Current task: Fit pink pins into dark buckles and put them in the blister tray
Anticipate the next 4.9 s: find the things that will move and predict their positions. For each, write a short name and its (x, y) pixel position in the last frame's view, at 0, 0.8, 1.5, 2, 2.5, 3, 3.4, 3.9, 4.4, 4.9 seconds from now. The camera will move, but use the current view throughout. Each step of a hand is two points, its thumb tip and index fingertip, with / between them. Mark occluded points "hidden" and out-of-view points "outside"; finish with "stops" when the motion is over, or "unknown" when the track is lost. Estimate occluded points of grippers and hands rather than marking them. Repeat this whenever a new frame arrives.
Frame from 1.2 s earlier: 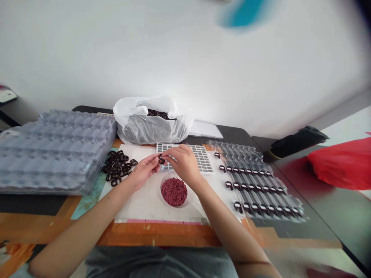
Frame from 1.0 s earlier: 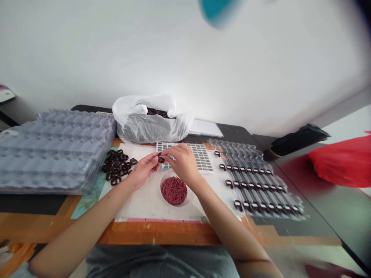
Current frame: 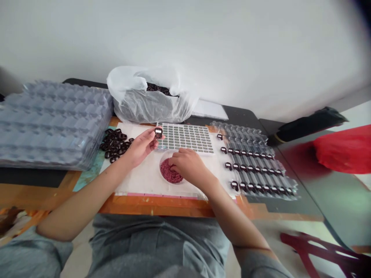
dark buckle: (158, 133) (171, 142) (174, 144) (175, 145) (175, 144) (173, 142) (173, 141) (174, 142) (242, 133) (234, 135)
left hand: (156, 132)/(160, 129) (165, 143)/(170, 138) (168, 145)/(172, 141) (168, 147)/(173, 141) (168, 145)/(172, 141) (167, 143)/(170, 140) (167, 145)/(168, 140) (168, 145)/(168, 140) (157, 133)/(158, 131) (154, 131)/(154, 130)
right hand: (173, 165)/(173, 168) (177, 147)/(176, 149) (176, 145)/(175, 147) (177, 144)/(176, 147) (178, 146)/(175, 144) (178, 148)/(173, 143) (177, 147)/(172, 140) (172, 149)/(169, 150) (237, 138)/(234, 139) (232, 138)/(229, 139)

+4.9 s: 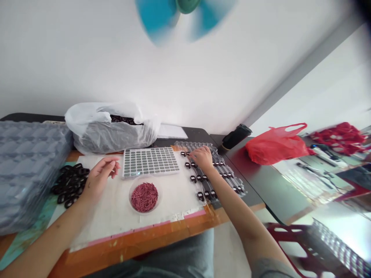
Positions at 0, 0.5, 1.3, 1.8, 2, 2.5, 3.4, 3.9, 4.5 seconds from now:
dark buckle: hidden hidden (102, 162) (119, 161) (121, 162) (122, 171) (120, 179) (121, 179) (118, 173)
left hand: (117, 162)/(118, 160) (93, 159)/(99, 157) (108, 165)/(106, 160) (120, 166)/(120, 157) (121, 167)/(123, 158) (115, 164)/(127, 171) (114, 166)/(123, 186) (112, 168)/(125, 183) (110, 163)/(125, 171)
right hand: (192, 155)/(190, 155) (191, 153)/(191, 154) (157, 149)/(154, 150) (155, 146)/(153, 149) (142, 152)/(141, 152) (128, 168)/(125, 168) (125, 172)/(118, 176) (124, 173)/(117, 175) (121, 178)/(117, 171)

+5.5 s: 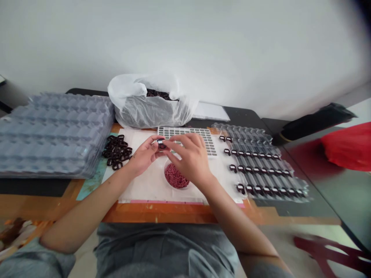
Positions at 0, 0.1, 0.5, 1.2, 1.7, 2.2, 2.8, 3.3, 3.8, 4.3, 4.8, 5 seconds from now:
dark buckle: (161, 144) (160, 142) (161, 144) (164, 145) (168, 146) stops
left hand: (159, 141)/(163, 139) (157, 141)/(161, 138) (159, 141)/(162, 139) (161, 143)/(164, 140) (163, 146)/(170, 142) (163, 147)/(169, 143) (165, 148)/(170, 144) (165, 149)/(170, 143) (164, 149)/(169, 144) stops
right hand: (167, 148)/(165, 143) (173, 153)/(170, 149) (176, 171)/(176, 171) (177, 168)/(178, 170) (180, 149)/(179, 151) (174, 144)/(174, 150) (176, 146)/(175, 150) (173, 146)/(174, 151) (176, 149)/(171, 147) (182, 149)/(172, 146) (175, 152)/(171, 149) (171, 153)/(168, 155)

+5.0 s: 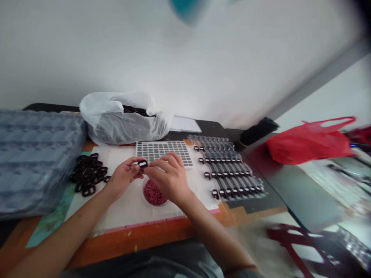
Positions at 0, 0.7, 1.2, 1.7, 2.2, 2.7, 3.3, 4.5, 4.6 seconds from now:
dark buckle: (143, 164) (213, 150) (210, 149) (207, 150) stops
dark buckle: hidden hidden hidden hidden hidden (140, 161) (138, 160) (134, 156) (135, 159)
left hand: (143, 165)/(146, 160) (132, 152)/(134, 155) (130, 153)/(133, 155) (127, 157)/(129, 158) (100, 158)/(103, 158) (142, 166)/(142, 155) (134, 160)/(140, 153) (128, 155)/(137, 150) (130, 157)/(139, 154)
right hand: (149, 169)/(146, 172) (215, 150)/(213, 151) (212, 151)/(210, 151) (212, 149)/(211, 149) (181, 152)/(179, 152) (142, 157)/(141, 153) (147, 149)/(143, 149) (140, 152)/(138, 153) (140, 155)/(137, 156)

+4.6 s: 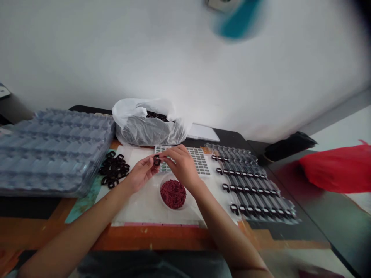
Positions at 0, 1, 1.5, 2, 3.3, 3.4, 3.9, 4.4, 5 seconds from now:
dark buckle: (157, 161) (156, 161) (152, 156) (155, 157) (166, 170) stops
left hand: (153, 158)/(159, 156) (153, 159)/(157, 162) (149, 155)/(154, 150) (151, 155)/(156, 151) (161, 169)/(167, 163) stops
right hand: (162, 157)/(158, 158) (159, 156)/(157, 157) (176, 160)/(169, 157) (173, 189)/(175, 192) (173, 168)/(172, 169) (174, 168)/(171, 169) (173, 170)/(170, 170) (173, 171)/(168, 171) (173, 173)/(167, 168)

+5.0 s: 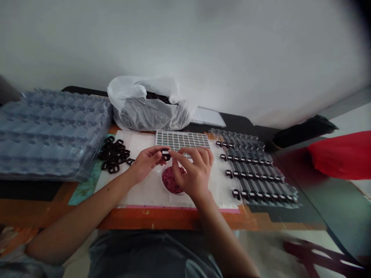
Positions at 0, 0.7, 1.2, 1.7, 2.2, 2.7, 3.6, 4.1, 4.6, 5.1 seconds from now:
dark buckle: (166, 155) (176, 151) (261, 146) (254, 147) (245, 147) stops
dark buckle: hidden hidden hidden hidden hidden hidden (138, 143) (146, 142) (159, 147) (160, 148)
left hand: (162, 153)/(168, 148) (162, 151)/(166, 145) (155, 141)/(157, 142) (149, 137)/(152, 139) (145, 135)/(148, 140) (125, 146)/(125, 146) (140, 144)/(138, 143) (148, 138)/(148, 141) (161, 147)/(161, 142) (164, 155)/(159, 143)
right hand: (175, 158)/(169, 154) (177, 159)/(174, 160) (251, 149)/(247, 150) (244, 148)/(240, 148) (246, 149)/(241, 148) (218, 148)/(212, 146) (197, 134)/(193, 134) (192, 132)/(188, 132) (169, 151)/(167, 147) (164, 146)/(162, 145)

